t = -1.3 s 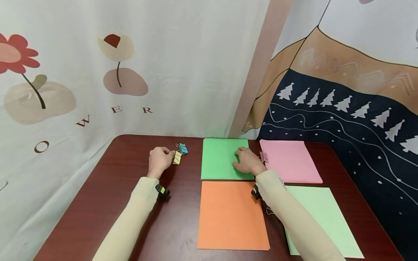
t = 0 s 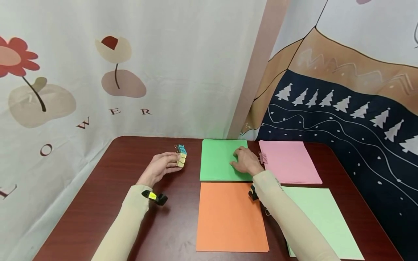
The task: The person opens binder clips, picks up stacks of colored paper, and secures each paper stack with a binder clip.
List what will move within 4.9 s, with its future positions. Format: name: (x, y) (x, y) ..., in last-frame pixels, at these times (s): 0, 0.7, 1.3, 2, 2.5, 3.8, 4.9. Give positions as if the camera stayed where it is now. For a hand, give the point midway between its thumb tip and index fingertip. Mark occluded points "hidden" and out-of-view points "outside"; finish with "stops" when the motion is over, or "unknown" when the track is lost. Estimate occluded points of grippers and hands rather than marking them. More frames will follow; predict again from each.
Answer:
yellow binder clip: (182, 160) (186, 158) (190, 155) (194, 156) (193, 156) (200, 156) (208, 158)
bright green paper stack: (226, 160) (226, 160) (226, 160) (225, 160) (225, 159) (236, 151) (248, 160)
left hand: (173, 155) (177, 153) (179, 150) (184, 151) (183, 152) (190, 151) (197, 153)
right hand: (227, 159) (226, 158) (234, 154) (234, 155) (232, 157) (248, 142) (262, 151)

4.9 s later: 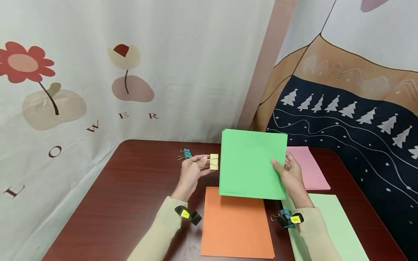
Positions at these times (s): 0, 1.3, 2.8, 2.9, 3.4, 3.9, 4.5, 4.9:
bright green paper stack: (253, 164) (246, 167) (233, 163) stops
right hand: (268, 156) (260, 158) (247, 151) (246, 151) (245, 152) (245, 152) (241, 158) (238, 155)

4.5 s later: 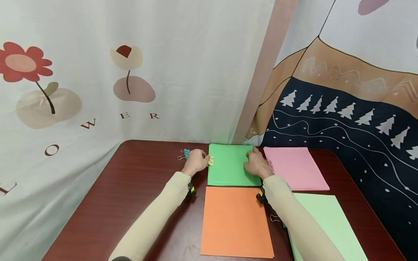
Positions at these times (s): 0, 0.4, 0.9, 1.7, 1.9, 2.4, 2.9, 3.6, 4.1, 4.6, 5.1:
left hand: (203, 159) (201, 150) (187, 142) (177, 152) (178, 153) (177, 153) (178, 150) (177, 149) (180, 152) (178, 154) (179, 156)
right hand: (241, 158) (237, 155) (244, 159) (246, 187) (247, 193) (246, 200) (244, 200) (243, 201) (245, 201) (244, 196) (244, 185)

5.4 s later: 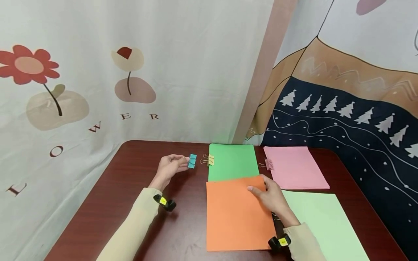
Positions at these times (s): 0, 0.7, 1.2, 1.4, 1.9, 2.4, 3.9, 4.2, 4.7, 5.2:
blue binder clip: (192, 161) (198, 165) (205, 169) (207, 171) (210, 175) (212, 175) (210, 202) (210, 210) stops
orange paper stack: (240, 213) (246, 195) (247, 185) (248, 184) (248, 184) (246, 186) (241, 211) (241, 219) stops
left hand: (180, 157) (187, 163) (193, 167) (194, 169) (197, 172) (200, 174) (199, 202) (199, 210) stops
right hand: (244, 183) (256, 169) (258, 161) (258, 161) (259, 161) (256, 162) (249, 183) (247, 189) stops

